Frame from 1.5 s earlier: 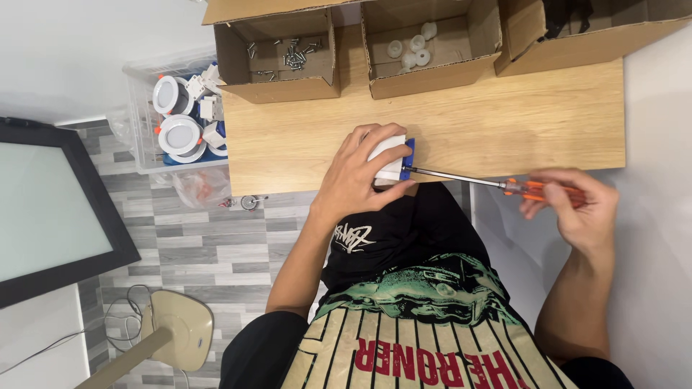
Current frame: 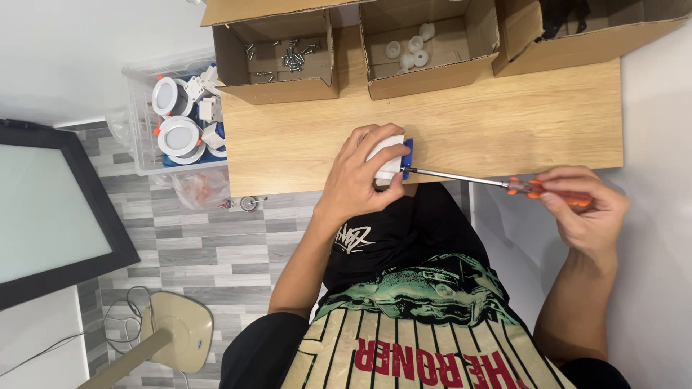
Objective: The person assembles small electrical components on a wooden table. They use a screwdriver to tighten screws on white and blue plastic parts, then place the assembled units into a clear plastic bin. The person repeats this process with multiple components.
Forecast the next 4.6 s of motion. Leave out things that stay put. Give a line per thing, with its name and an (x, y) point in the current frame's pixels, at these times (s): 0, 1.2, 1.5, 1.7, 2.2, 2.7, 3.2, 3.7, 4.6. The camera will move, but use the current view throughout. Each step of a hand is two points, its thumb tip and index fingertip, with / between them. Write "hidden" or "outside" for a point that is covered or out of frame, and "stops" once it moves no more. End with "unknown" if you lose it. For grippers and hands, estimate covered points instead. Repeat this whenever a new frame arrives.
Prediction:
orange-handled screwdriver: (505, 185) (504, 184) (503, 186) (505, 185) (509, 185) (508, 185) (509, 181) (514, 182) (524, 181)
small metal screw: (403, 169) (403, 169) (403, 170) (404, 170) (405, 168) (405, 169) (406, 171) (409, 169) (307, 60)
left hand: (400, 171)/(405, 152) (400, 171)/(405, 152) (400, 171)/(405, 152) (399, 171)/(404, 152) (401, 171)/(406, 154) (402, 171)/(406, 154) (401, 172)/(406, 155) (408, 169)/(406, 168) (306, 53)/(291, 59)
right hand: (542, 191)/(546, 186) (533, 204)/(554, 187) (538, 192)/(538, 185) (534, 204)/(547, 201) (540, 206)/(555, 206) (538, 209)/(552, 211) (552, 184)/(551, 176) (553, 199)/(564, 199) (566, 202)/(581, 197)

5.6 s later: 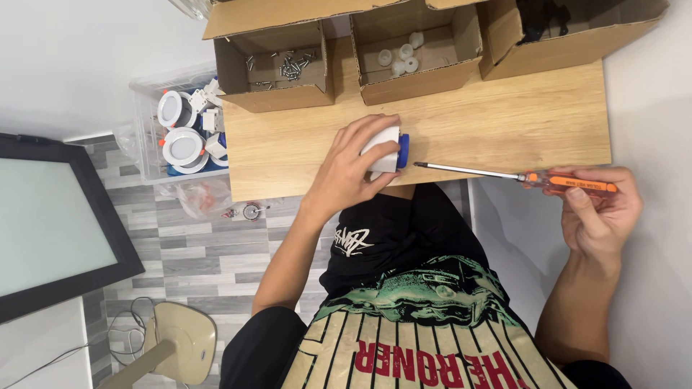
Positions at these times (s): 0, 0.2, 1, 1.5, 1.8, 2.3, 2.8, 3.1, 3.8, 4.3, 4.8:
orange-handled screwdriver: (519, 177) (515, 177) (505, 182) stops
right hand: (573, 188)/(583, 177) (569, 189)/(579, 178) (562, 190)/(564, 176) (558, 183)/(549, 182) (562, 182)/(551, 178) (565, 181)/(550, 177) (540, 187)/(540, 174) (532, 197)/(542, 182) (535, 198)/(547, 166) (534, 196)/(551, 178) (534, 192)/(548, 179)

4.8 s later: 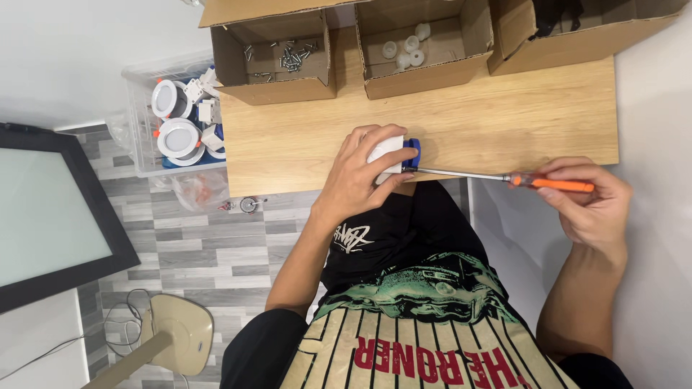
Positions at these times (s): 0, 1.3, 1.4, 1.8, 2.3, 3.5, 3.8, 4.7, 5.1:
orange-handled screwdriver: (506, 177) (505, 178) (504, 179) (506, 180) (508, 181) (509, 184) (513, 183) (525, 184) (524, 182)
small metal screw: hidden (405, 169) (405, 169) (405, 169) (405, 169) (406, 170) (406, 164) (337, 92) (284, 45)
left hand: (409, 169)/(413, 154) (403, 170)/(413, 155) (403, 170)/(414, 155) (404, 169)/(414, 155) (402, 169)/(413, 154) (403, 169)/(410, 154) (418, 169)/(410, 153) (327, 98)/(328, 97) (284, 42)/(269, 59)
right hand: (539, 191)/(554, 179) (533, 197)/(552, 175) (538, 194)/(545, 167) (538, 195)/(554, 180) (539, 195)/(555, 180) (536, 202)/(550, 184) (537, 203)/(552, 187) (552, 204)/(575, 192) (551, 204)/(571, 191)

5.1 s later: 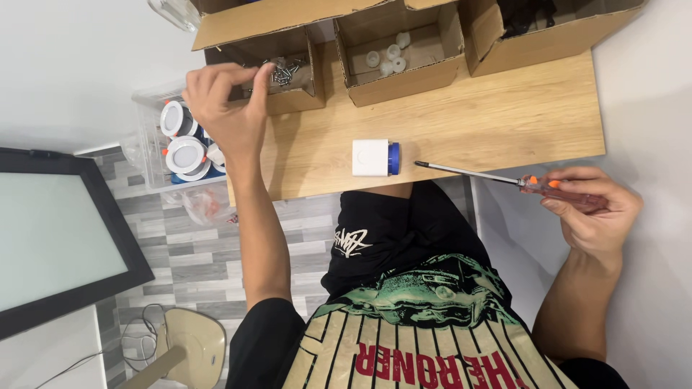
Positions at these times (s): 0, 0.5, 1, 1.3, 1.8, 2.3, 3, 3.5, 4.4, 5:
orange-handled screwdriver: (516, 182) (515, 162) (511, 172) (504, 176) (502, 179) (497, 181) stops
left hand: (270, 61)/(257, 77) (399, 184)/(386, 139) (404, 178)/(391, 150) (399, 175)/(396, 160) (394, 175)/(400, 162) (388, 177)/(399, 166) stops
right hand: (544, 202)/(563, 188) (563, 180)/(573, 170) (570, 177)/(569, 171) (560, 179)/(563, 174) (554, 177)/(558, 172) (542, 181)/(539, 177) (540, 179)/(534, 173) (518, 210)/(535, 169) (534, 185)/(533, 177) (533, 181)/(532, 176)

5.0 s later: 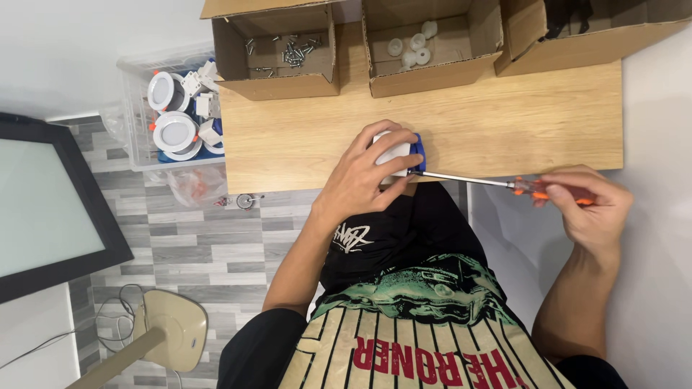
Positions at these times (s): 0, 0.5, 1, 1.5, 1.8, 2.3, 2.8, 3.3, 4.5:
orange-handled screwdriver: (509, 185) (507, 187) (509, 185) (510, 182) (510, 183) (509, 181) (509, 180) (509, 181) (525, 190)
left hand: (404, 170)/(419, 161) (411, 172)/(417, 161) (411, 173)/(417, 162) (403, 172)/(416, 161) (405, 172)/(416, 163) (403, 172)/(416, 163) (404, 172)/(416, 164) (405, 171)/(415, 162) (420, 175)/(418, 172)
right hand: (547, 184)/(546, 179) (556, 178)/(542, 177) (535, 199)/(552, 176) (537, 195)/(554, 182) (557, 174)/(547, 172) (557, 174)/(549, 168) (556, 176)/(548, 171) (551, 177)/(542, 174) (555, 208)/(574, 204)

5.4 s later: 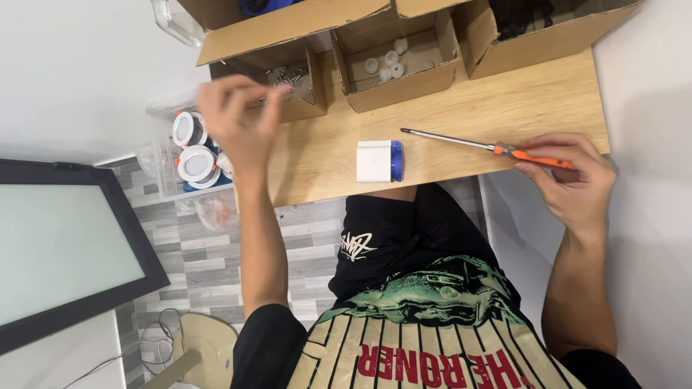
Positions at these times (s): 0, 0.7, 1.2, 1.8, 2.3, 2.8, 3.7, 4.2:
orange-handled screwdriver: (491, 148) (468, 126) (468, 128) (468, 128) (468, 130) (479, 153) (416, 207) (424, 222)
white plastic socket housing: (374, 161) (384, 164) (381, 157) (369, 156) (356, 151) stops
blue socket cover with black insert: (397, 161) (393, 160) (379, 150) (339, 108) (331, 101) (341, 147) (372, 169) (373, 171)
left hand: (285, 80)/(266, 93) (408, 182)/(407, 144) (398, 180)/(396, 132) (298, 103)/(346, 79) (293, 97)/(334, 71) (314, 143)/(339, 118) (356, 164)/(368, 151) (360, 163)/(373, 156)
right hand: (515, 159)/(529, 153) (486, 133)/(495, 127) (390, 176)/(389, 123) (377, 179)/(380, 129) (427, 144)/(428, 120) (475, 148)/(460, 137) (419, 212)/(403, 195) (425, 216)/(404, 194)

